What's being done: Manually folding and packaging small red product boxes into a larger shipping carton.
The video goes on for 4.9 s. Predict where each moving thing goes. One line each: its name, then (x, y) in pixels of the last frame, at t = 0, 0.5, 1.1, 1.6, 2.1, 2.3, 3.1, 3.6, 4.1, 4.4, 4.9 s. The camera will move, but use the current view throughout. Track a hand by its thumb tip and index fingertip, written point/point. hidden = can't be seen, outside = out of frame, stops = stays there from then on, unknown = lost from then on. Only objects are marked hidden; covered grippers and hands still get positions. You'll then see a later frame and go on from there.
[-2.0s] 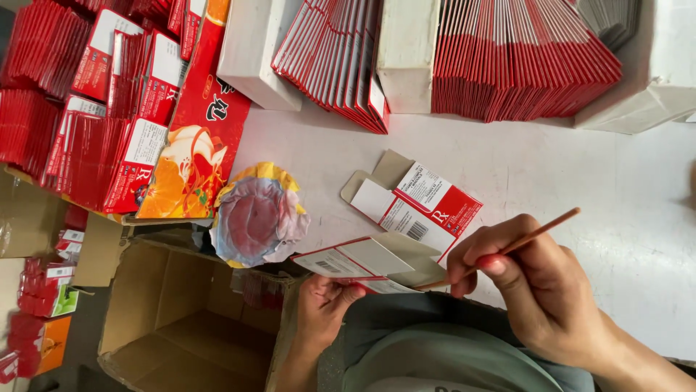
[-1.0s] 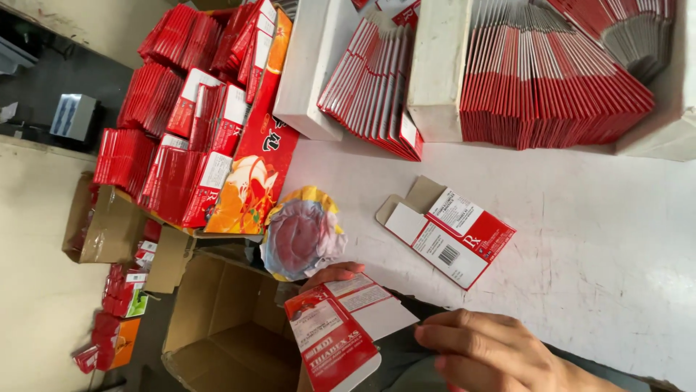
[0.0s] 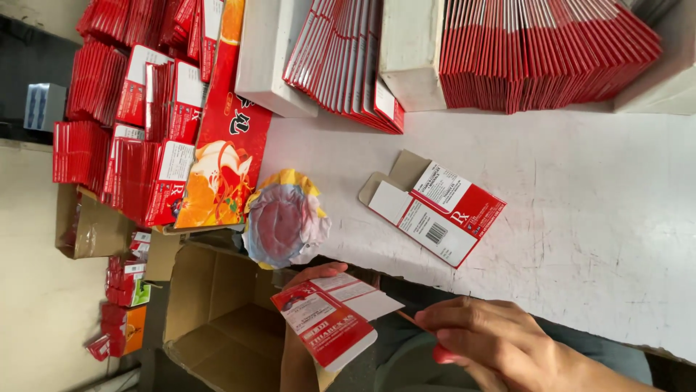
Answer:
red and white product box: (335, 316) (339, 312) (332, 310) (329, 313) (333, 315) (333, 313) (327, 266) (329, 252) (343, 318) (357, 316) (344, 310)
thin wooden stick: (413, 320) (408, 312) (400, 311) (395, 308) (425, 310) (438, 311) (498, 317) (557, 283) (522, 340) (490, 346) (479, 338)
left hand: (314, 282)/(335, 265) (326, 295)/(334, 269) (314, 298)/(330, 270) (315, 331)/(330, 304) (313, 302)/(331, 273) (315, 301)/(333, 271) (335, 274)/(332, 262) (346, 265)/(340, 257) (329, 292)/(345, 265) (328, 296)/(347, 262) (341, 296)/(349, 259)
right hand: (433, 350)/(448, 330) (436, 336)/(440, 322) (426, 342)/(435, 322) (413, 342)/(425, 324) (407, 336)/(419, 318) (410, 324)/(418, 310) (592, 340)/(586, 318) (657, 282)/(633, 276) (600, 356)/(586, 333) (577, 386)/(562, 351) (572, 335)/(552, 338)

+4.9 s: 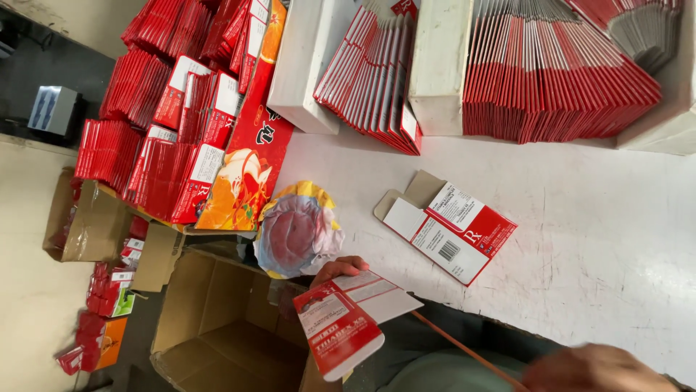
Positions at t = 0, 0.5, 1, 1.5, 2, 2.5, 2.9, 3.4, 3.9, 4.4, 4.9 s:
red and white product box: (350, 318) (349, 315) (365, 305) (356, 312) (350, 305) (355, 306) (337, 305) (336, 309) (362, 300) (352, 252) (359, 259)
thin wooden stick: (478, 358) (449, 346) (440, 334) (431, 322) (438, 322) (426, 311) (433, 342) (407, 337) (470, 335) (666, 269) (564, 245)
left hand: (349, 304)/(357, 269) (344, 305)/(352, 277) (323, 283)/(332, 279) (281, 297)/(325, 277) (278, 288)/(327, 259) (279, 289)/(332, 263) (272, 288)/(332, 260) (284, 281)/(348, 254) (308, 302)/(338, 282) (300, 265)/(301, 239) (304, 266)/(309, 259)
right hand: (570, 358)/(550, 361) (509, 386)/(502, 371) (455, 381)/(471, 357) (451, 362)/(469, 347) (487, 366)/(492, 344) (436, 345)/(456, 342) (475, 376)/(471, 361) (437, 376)/(450, 354) (465, 336)/(460, 327) outside (591, 297)/(546, 269)

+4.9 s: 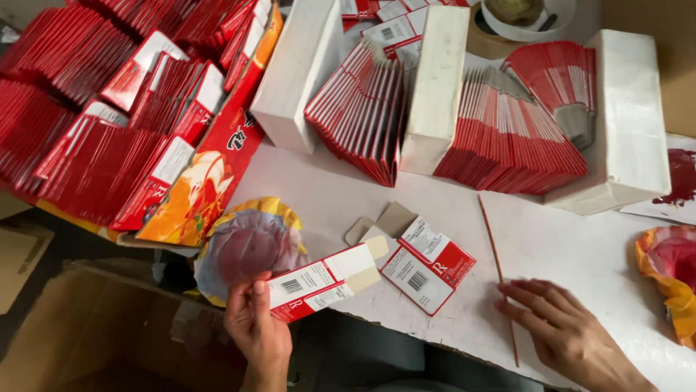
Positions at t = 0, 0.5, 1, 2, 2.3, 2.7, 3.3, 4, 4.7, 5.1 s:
red and white product box: (321, 281) (277, 267) (261, 223) (325, 129) (346, 126) hidden hidden hidden hidden hidden
red and white product box: (419, 261) (419, 261) (419, 261) (419, 261) (419, 261) (404, 262) (369, 309) (355, 304) (361, 303) (361, 297)
thin wooden stick: (500, 278) (492, 252) (492, 252) (492, 252) (492, 252) (492, 252) (492, 252) (551, 345) (575, 339) (463, 360)
fanned stack of flat red boxes: (359, 114) (359, 114) (366, 136) (402, 151) (406, 153) (366, 116) stops
left hand: (257, 286)/(262, 279) (222, 297)/(210, 285) (219, 259)/(209, 248) (340, 181)/(332, 159) (358, 175)/(351, 142) (328, 233)/(300, 201) (419, 349)/(360, 233) (408, 274)/(322, 258) (410, 281)/(339, 253) (368, 303)/(274, 302)
right hand: (527, 321)/(497, 296) (346, 200)/(323, 180) (327, 149)/(320, 98) (378, 194)/(354, 149) (377, 200)/(357, 148) (393, 310)/(411, 229) (417, 347)/(411, 300) (515, 382)/(502, 357) (514, 364)/(515, 351) (535, 371)/(533, 358)

